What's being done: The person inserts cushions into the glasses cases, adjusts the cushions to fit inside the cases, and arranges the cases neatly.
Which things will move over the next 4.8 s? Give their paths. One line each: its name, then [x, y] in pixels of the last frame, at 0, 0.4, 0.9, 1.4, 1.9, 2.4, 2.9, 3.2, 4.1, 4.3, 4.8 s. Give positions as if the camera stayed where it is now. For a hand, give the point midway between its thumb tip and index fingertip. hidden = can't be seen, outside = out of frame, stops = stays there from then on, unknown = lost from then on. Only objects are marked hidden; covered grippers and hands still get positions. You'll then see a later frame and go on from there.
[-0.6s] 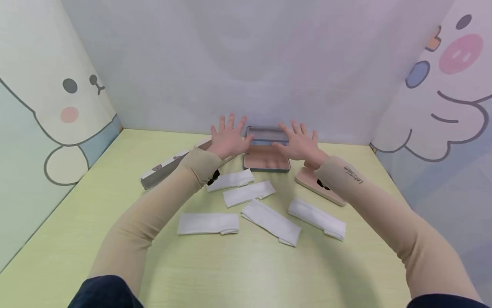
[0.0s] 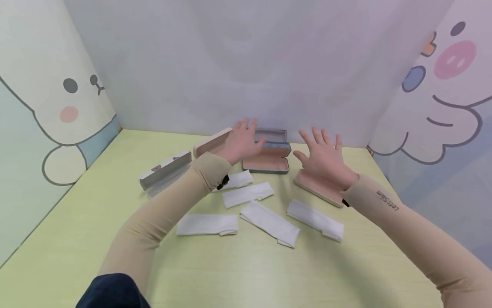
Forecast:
left hand: [261, 127] [269, 131] [280, 142] [294, 158] [300, 172] [304, 187] [303, 199] [301, 202] [296, 206] stops
right hand: [299, 141] [316, 152] [337, 169] [351, 185] [355, 199] [352, 212] [349, 220] [348, 221] [344, 231] stops

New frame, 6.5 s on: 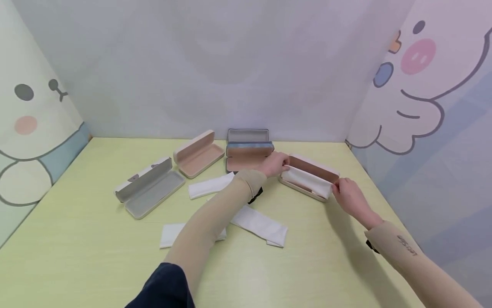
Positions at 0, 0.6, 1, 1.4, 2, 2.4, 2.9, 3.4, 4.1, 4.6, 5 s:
left hand: [290, 169] [289, 172] [289, 170] [290, 169] [289, 164] [292, 159] [294, 158] [293, 159] [292, 163] [292, 167] [289, 169]
right hand: [338, 188] [335, 191] [334, 192] [333, 191] [335, 191] [337, 182] [338, 176] [338, 179] [336, 183] stops

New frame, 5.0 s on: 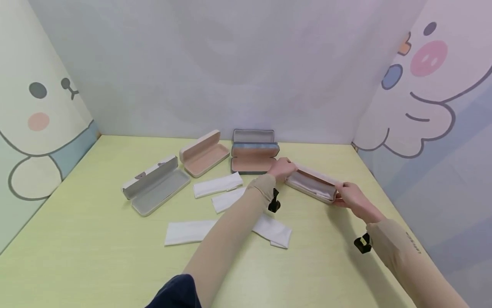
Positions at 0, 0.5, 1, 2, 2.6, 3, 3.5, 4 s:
pale pink glasses case: [313, 183] [312, 183] [313, 183] [312, 184] [319, 182] [326, 183] [331, 185] [341, 191]
left hand: [294, 170] [292, 171] [292, 172] [292, 175] [300, 172] [307, 173] [314, 175] [323, 178]
right hand: [339, 188] [339, 189] [339, 192] [338, 196] [344, 195] [351, 196] [359, 199] [368, 206]

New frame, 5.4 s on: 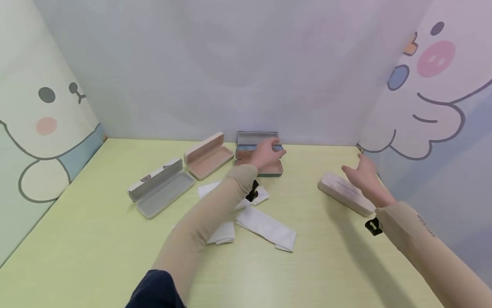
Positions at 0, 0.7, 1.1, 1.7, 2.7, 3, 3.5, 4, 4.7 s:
folded white cloth cushion: [208, 189] [208, 189] [208, 189] [208, 189] [208, 189] [224, 188] [225, 188] [233, 176] [254, 159]
left hand: [283, 145] [228, 146] [208, 159] [198, 184] [200, 194] [201, 194] [200, 194] [207, 178] [231, 158]
right hand: [357, 159] [292, 146] [259, 156] [239, 171] [238, 182] [239, 182] [240, 181] [250, 169] [272, 154]

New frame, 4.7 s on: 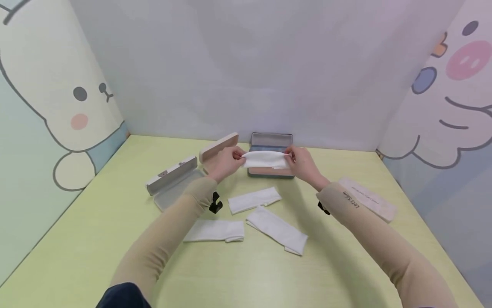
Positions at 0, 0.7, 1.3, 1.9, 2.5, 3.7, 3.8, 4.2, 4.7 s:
folded white cloth cushion: [266, 159] [271, 165] [270, 168] stops
left hand: [245, 158] [252, 164] [250, 167] [251, 168] [252, 162] [252, 150] [252, 150] [253, 153] [254, 157]
right hand: [286, 155] [290, 161] [288, 165] [290, 165] [294, 163] [291, 153] [291, 154] [291, 157] [292, 166]

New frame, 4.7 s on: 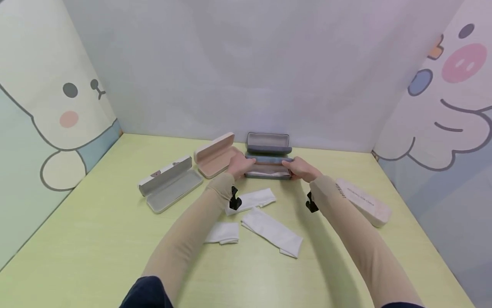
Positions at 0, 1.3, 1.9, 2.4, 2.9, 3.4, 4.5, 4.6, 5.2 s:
blue glasses case with pink lining: [269, 167] [276, 166] [298, 165] [309, 166] [321, 168] [327, 169] [338, 170] stops
left hand: [250, 158] [259, 167] [283, 169] [294, 169] [307, 170] [313, 169] [253, 135] [251, 137] [252, 141]
right hand: [288, 167] [297, 173] [320, 173] [331, 175] [344, 179] [351, 176] [296, 139] [291, 140] [286, 145]

